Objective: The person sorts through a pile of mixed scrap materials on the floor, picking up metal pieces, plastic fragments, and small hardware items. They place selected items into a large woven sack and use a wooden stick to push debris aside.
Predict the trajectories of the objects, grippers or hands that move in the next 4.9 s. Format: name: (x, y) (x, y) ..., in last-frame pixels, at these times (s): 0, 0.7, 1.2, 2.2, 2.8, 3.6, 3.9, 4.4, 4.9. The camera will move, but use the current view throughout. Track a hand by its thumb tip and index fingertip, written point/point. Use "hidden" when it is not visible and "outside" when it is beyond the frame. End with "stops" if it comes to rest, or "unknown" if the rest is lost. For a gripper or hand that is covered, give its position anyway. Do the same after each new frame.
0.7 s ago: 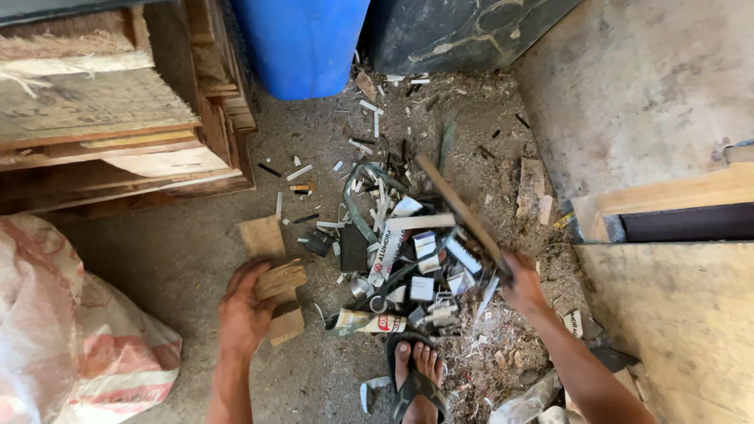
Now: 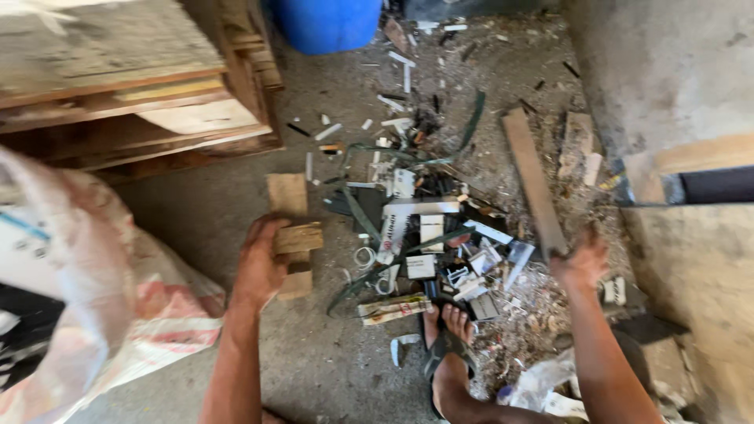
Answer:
long wooden stick: (534, 183) (541, 205) stops
small rough wood piece: (297, 238) (275, 239) (288, 242) (282, 239) stops
dark green strap: (375, 233) (404, 250) (488, 310) outside outside outside outside hidden hidden
flattened yellowish tube: (395, 309) (395, 309) (395, 309) (407, 288) (430, 306) hidden hidden hidden hidden
white printed wrapper strip: (392, 233) (392, 233) (392, 233) (392, 227) (500, 283) hidden hidden hidden hidden
black panel offcut: (489, 225) (489, 225) (489, 225) (489, 225) (489, 225) (489, 225) (505, 249) (423, 257) (432, 276)
left hand: (285, 255)/(286, 220) (284, 256)/(262, 223) (282, 260)/(278, 224) (390, 315)/(397, 294) (422, 309)/(423, 309) (421, 299)/(445, 264) (418, 305)/(422, 274) (380, 241)/(361, 197) (390, 237)/(365, 197)
right hand: (557, 252)/(589, 222) (435, 215)/(439, 205) (587, 392)/(585, 374) (414, 260)/(400, 237) (533, 296)/(534, 281) (506, 291)/(523, 258) (527, 265)/(540, 231) (439, 263)/(454, 231) (462, 271)/(472, 240)

